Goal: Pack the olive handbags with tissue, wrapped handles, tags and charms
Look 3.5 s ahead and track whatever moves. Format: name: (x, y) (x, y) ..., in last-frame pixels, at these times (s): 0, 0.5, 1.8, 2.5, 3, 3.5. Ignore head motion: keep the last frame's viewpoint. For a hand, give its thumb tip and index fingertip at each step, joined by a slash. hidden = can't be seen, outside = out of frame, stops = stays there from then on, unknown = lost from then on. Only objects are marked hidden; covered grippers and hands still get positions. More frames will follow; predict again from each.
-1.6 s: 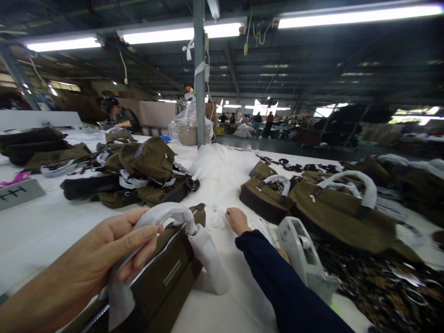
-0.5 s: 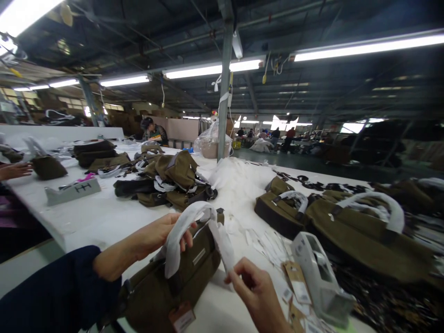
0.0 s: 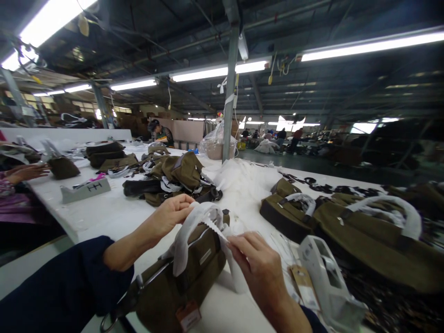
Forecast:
olive handbag with wrapped handles and hang tag: (187, 276) (185, 285) (182, 287) (178, 294) (174, 293) (185, 294)
white handle-wrapping strip: (214, 228) (204, 214) (204, 214) (218, 214) (205, 218) (200, 213)
left hand: (200, 209)/(198, 209) (206, 203)/(201, 210) (206, 204)/(200, 201) (211, 222)/(208, 195) (207, 228)/(214, 207) (206, 221)/(206, 199)
right hand: (230, 245)/(227, 247) (215, 214)/(213, 223) (212, 211)/(213, 227) (216, 211)/(217, 229) unknown

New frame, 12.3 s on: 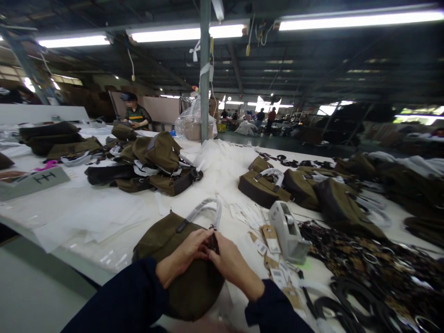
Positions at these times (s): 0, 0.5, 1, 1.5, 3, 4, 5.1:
leopard-print charm with braided cord: (212, 243) (202, 252) (203, 257) (203, 257) (203, 254) stops
left hand: (213, 228)/(215, 238) (216, 237)/(215, 243) (213, 234)/(214, 244) (213, 234)/(213, 245) (213, 234)/(216, 245) (212, 236)/(216, 245) (207, 233)/(215, 246)
right hand: (211, 249)/(209, 237) (195, 267)/(199, 265) (223, 237)/(222, 242) (216, 238)/(217, 237) (257, 279)/(252, 272) (264, 298)/(260, 279) unknown

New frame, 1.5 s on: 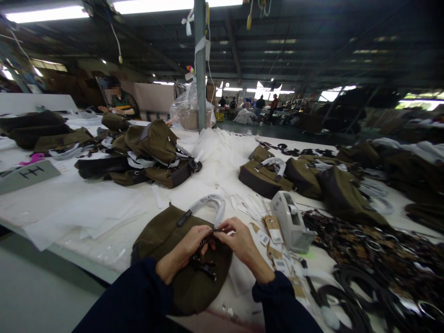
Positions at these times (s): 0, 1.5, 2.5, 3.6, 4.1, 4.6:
right hand: (218, 232)/(219, 231) (263, 274)/(258, 268) (268, 289)/(264, 271) unknown

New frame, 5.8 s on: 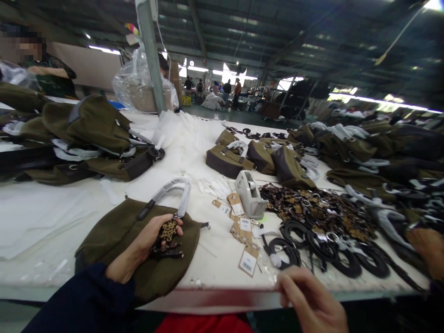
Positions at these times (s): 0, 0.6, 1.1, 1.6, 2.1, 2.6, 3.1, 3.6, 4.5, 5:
leopard-print charm with braided cord: (169, 232) (167, 234) (162, 240) (163, 243) (165, 241) (165, 240) (166, 241) (167, 240) (172, 233) (175, 233)
left hand: (176, 215)/(182, 224) (173, 214)/(180, 224) (171, 219)/(178, 228) (174, 224)/(179, 227) (173, 223)/(180, 226) (173, 223)/(181, 226) (173, 223)/(181, 225) (176, 222)/(176, 226) (165, 216)/(171, 221) (171, 218)/(173, 220)

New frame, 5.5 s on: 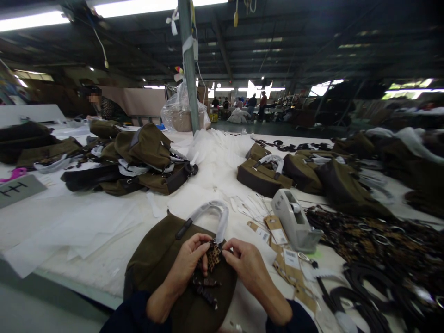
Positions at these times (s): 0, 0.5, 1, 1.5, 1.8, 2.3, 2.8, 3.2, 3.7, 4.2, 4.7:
left hand: (212, 243)/(212, 242) (214, 244)/(215, 241) (215, 244)/(214, 237) (212, 242)/(210, 244) (210, 245)/(210, 248) (207, 242)/(206, 239) (207, 242)/(211, 242) (200, 240)/(203, 234) (210, 247)/(217, 244) (216, 248)/(217, 257) (219, 244)/(218, 255)
right hand: (226, 253)/(225, 258) (224, 248)/(221, 252) (225, 247)/(222, 251) (228, 247)/(226, 245) (223, 250)/(216, 244) (221, 250)/(222, 254) (220, 247)/(216, 247) (219, 248)/(218, 247) (222, 248)/(218, 246) (224, 249)/(218, 245) (233, 248)/(227, 244)

